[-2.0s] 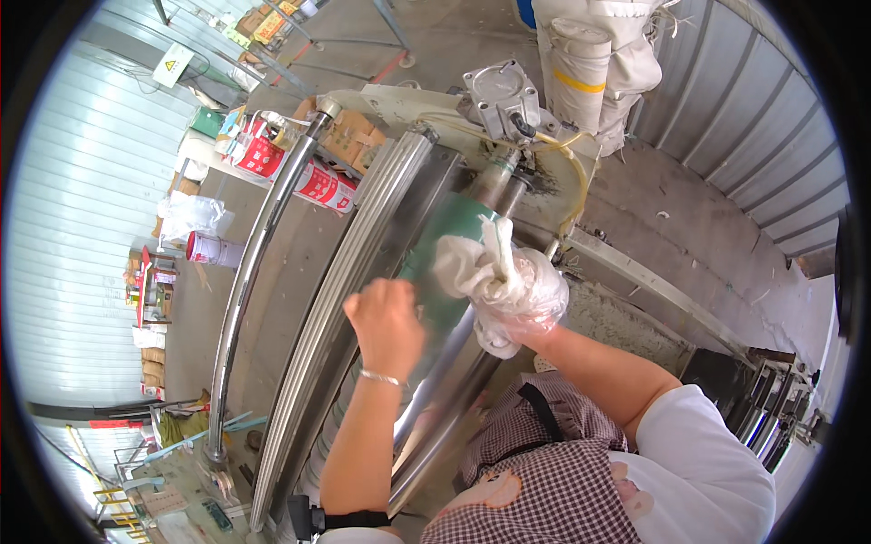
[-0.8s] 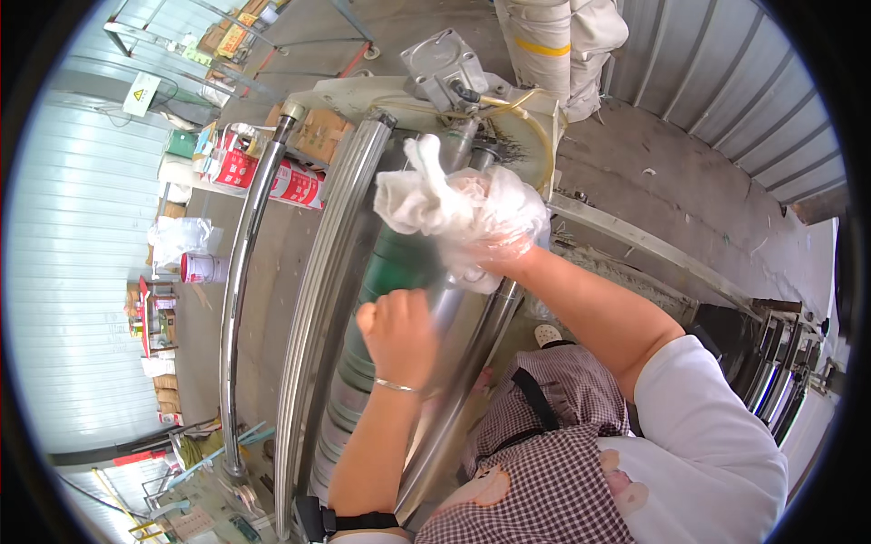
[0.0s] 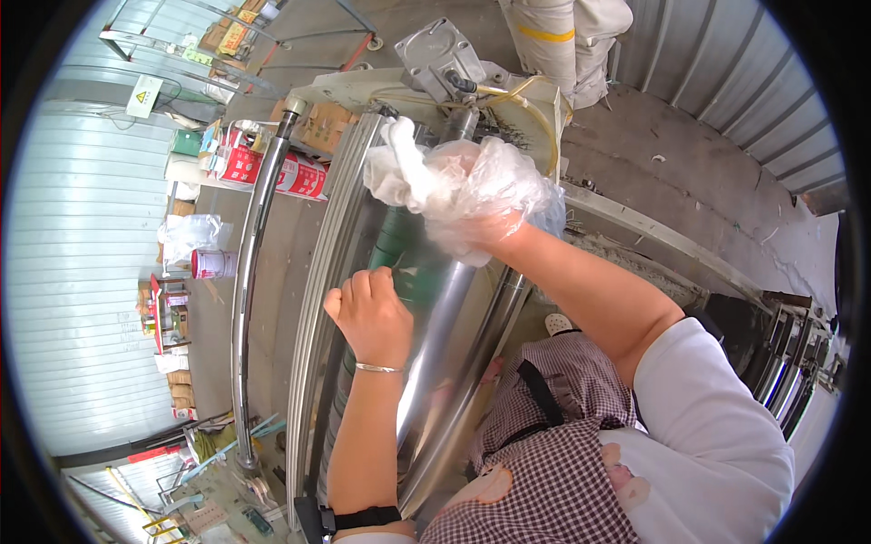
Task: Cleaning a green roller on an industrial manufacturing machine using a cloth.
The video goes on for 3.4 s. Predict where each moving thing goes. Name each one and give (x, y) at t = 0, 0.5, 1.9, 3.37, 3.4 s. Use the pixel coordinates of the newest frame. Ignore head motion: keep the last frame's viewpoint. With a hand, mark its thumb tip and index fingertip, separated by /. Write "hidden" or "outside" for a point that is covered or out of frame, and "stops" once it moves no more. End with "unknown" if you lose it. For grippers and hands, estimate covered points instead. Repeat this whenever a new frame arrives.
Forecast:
white cloth rag: (415, 174) (394, 176) (349, 152) (406, 167) (407, 168)
green roller: (374, 326) (376, 316) (393, 327) (386, 336) (386, 333)
left hand: (389, 284)/(394, 278) (389, 288)/(395, 282) (387, 287)/(394, 277) (367, 274)/(373, 269) (381, 278)/(387, 273)
right hand: (438, 232)/(429, 215) (425, 231)/(414, 216) (366, 191)/(364, 184) (436, 221)/(421, 208) (440, 221)/(424, 208)

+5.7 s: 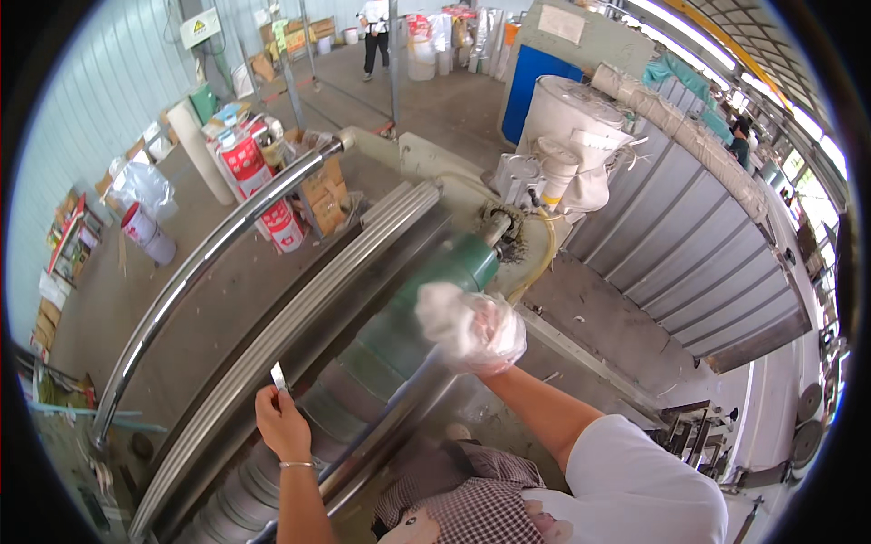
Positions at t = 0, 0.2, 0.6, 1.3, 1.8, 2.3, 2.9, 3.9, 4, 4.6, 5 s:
white cloth rag: (460, 321) (463, 335) (376, 274) (437, 316) (436, 260) (419, 281) (554, 354) (533, 347) (533, 341) (468, 271) (483, 338)
small metal scraper blade: (278, 377) (283, 387) (302, 446) (258, 450) (215, 426) (249, 461) (229, 430) (221, 446) (220, 448) hidden hidden
green roller: (351, 388) (352, 396) (342, 409) (343, 417) (328, 420) (329, 416) (339, 397) (339, 397) (339, 397) (360, 387) (374, 361)
left hand: (279, 393)/(276, 393) (283, 402)/(280, 400) (302, 429)/(298, 428) (260, 460)/(258, 459) (223, 437)/(224, 438) (251, 471)/(248, 469) (232, 441)/(229, 441) (221, 455)/(217, 453) (222, 458)/(218, 456) (220, 468)/(216, 465) (260, 390)/(255, 389)
right hand: (463, 302)/(457, 306) (439, 333)/(446, 323) (389, 284)/(398, 282) (405, 308)/(409, 309) (423, 290)/(420, 274) (389, 307)/(392, 314) (528, 354)/(528, 350) (521, 338)/(516, 349) (518, 333)/(513, 343) (473, 243)/(470, 249) (467, 373)/(466, 361)

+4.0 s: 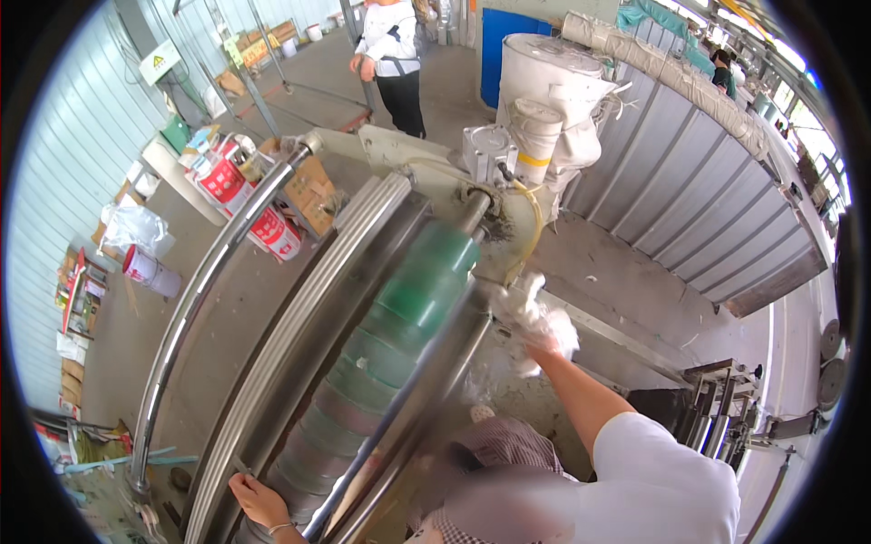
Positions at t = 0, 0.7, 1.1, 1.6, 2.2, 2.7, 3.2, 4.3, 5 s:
white cloth rag: (533, 318) (448, 257) (490, 315) (465, 283) (460, 285) (486, 273) (458, 282) (460, 291) (456, 291)
small metal scraper blade: (241, 466) hidden hidden (426, 246) (396, 239) (430, 246) (401, 240) (404, 236) (404, 245)
green roller: (348, 401) (346, 399) (376, 358) stops
left hand: (243, 476)/(240, 475) (243, 486)/(240, 484) (259, 410)/(255, 410) (412, 253)/(413, 248) (387, 250)/(386, 249) (416, 251)/(415, 248) (392, 245)/(391, 246) (390, 247)/(389, 249) (394, 252)/(393, 254)
right hand: (516, 312)/(514, 322) (450, 227)/(446, 235) (477, 353)/(475, 341) (448, 311)/(454, 292) (437, 316)/(442, 301) (469, 312)/(467, 287) (446, 329)/(445, 314) (446, 308)/(436, 302) (443, 310)/(435, 299)

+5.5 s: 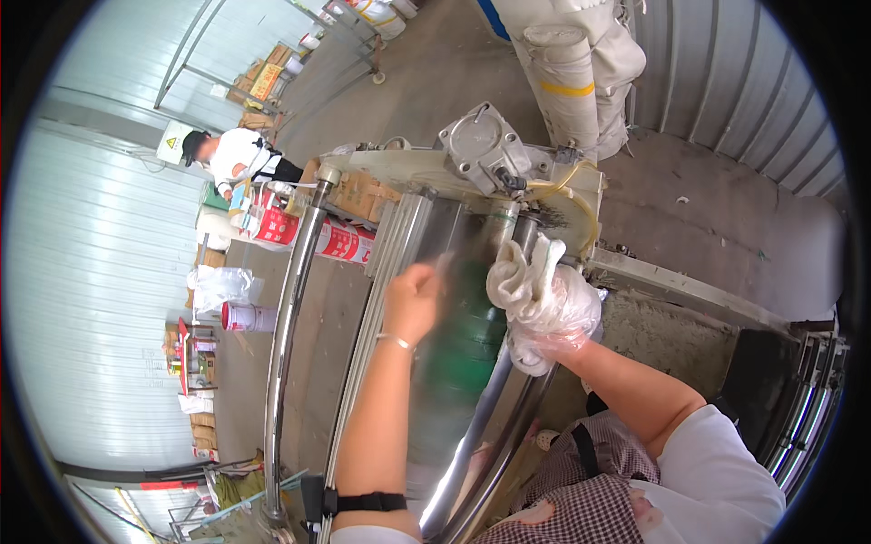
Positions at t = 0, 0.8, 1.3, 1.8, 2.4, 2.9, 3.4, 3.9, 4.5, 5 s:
white cloth rag: (531, 291) (547, 293) (553, 293) (552, 299) (471, 302) (491, 313) (419, 266) (575, 292) (457, 309) (543, 312)
small metal scraper blade: (444, 262) (460, 284) (476, 287) (475, 279) (358, 398) (377, 401) (375, 414) (374, 425) (338, 458) (367, 487)
green roller: (446, 394) (446, 394) (446, 394) (446, 394) (431, 420) (437, 418) (446, 403) (457, 389) (431, 425) (436, 418)
left hand: (433, 279)/(433, 278) (445, 286)/(443, 283) (459, 285)/(457, 280) (458, 280)/(457, 276) (358, 402)/(359, 403) (379, 414)/(381, 411) (378, 429)/(377, 428) (384, 430)/(381, 428) (349, 465)/(351, 465) (371, 495)/(369, 492)
right hand: (514, 319)/(510, 301) (527, 312)/(530, 286) (531, 312)/(535, 286) (525, 318)/(526, 296) (430, 304)/(427, 286) (519, 296)/(522, 312) (408, 300)/(432, 299) (570, 293)/(574, 278) (417, 303)/(435, 305) (513, 289)/(513, 290)

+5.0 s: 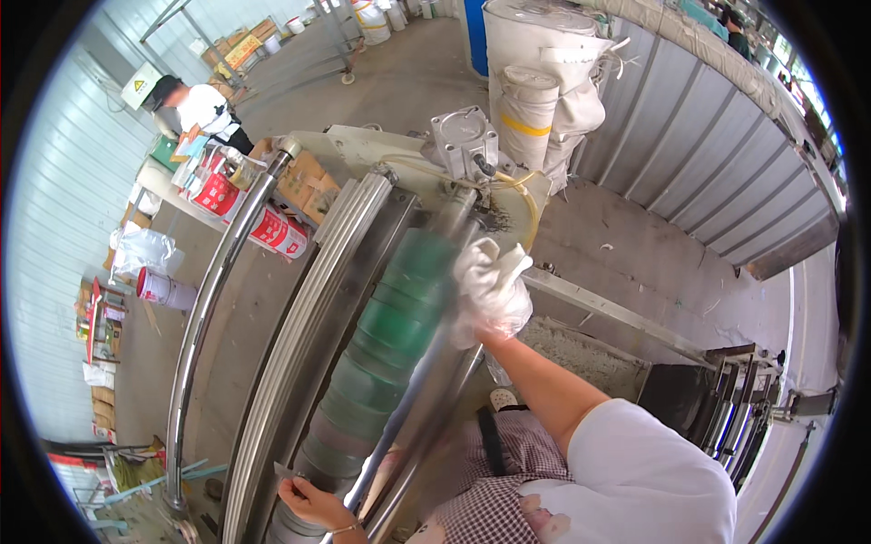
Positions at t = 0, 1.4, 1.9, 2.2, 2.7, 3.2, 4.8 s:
white cloth rag: (490, 286) (383, 332) (417, 380) (436, 364) (328, 528) outside outside
small metal scraper blade: (284, 472) (268, 490) (252, 462) outside outside outside hidden
green roller: (354, 408) (362, 427) (361, 415) (330, 454) (330, 454) (330, 454) (313, 474)
left hand: (289, 480)/(286, 479) (278, 497)/(274, 498) (262, 472)/(261, 470) outside outside outside outside
right hand: (465, 263)/(466, 263) (355, 331)/(354, 334) (390, 379)/(380, 370) (423, 363)/(418, 337) (340, 531)/(312, 527) outside outside

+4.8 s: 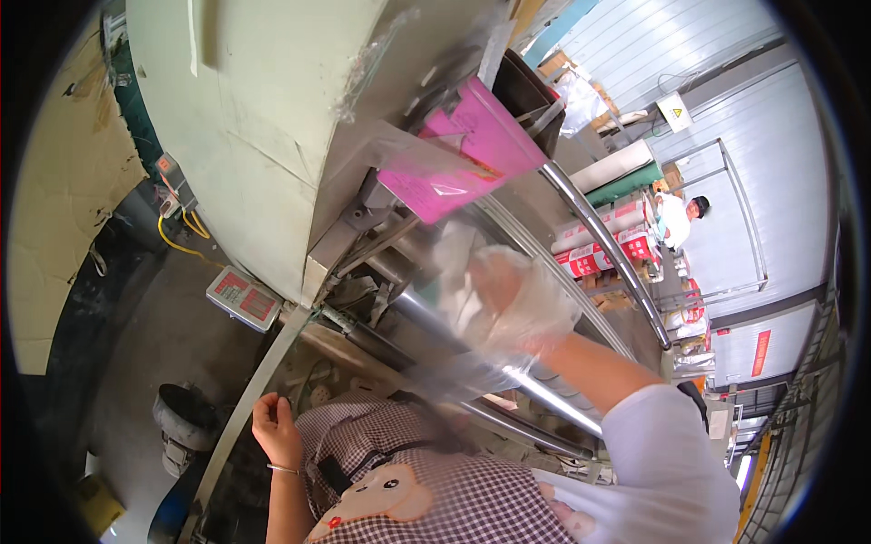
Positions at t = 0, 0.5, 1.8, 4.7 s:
white cloth rag: (476, 279) (480, 258) (440, 294) (421, 302)
green roller: (551, 364) (571, 356) (550, 366) (540, 344)
left hand: (280, 397)/(278, 396) (272, 403)/(269, 402) (266, 404)/(263, 402) (291, 436)/(288, 432)
right hand: (466, 302)/(466, 249) (467, 267)/(471, 242) (467, 273)/(452, 266) (431, 273)/(451, 265)

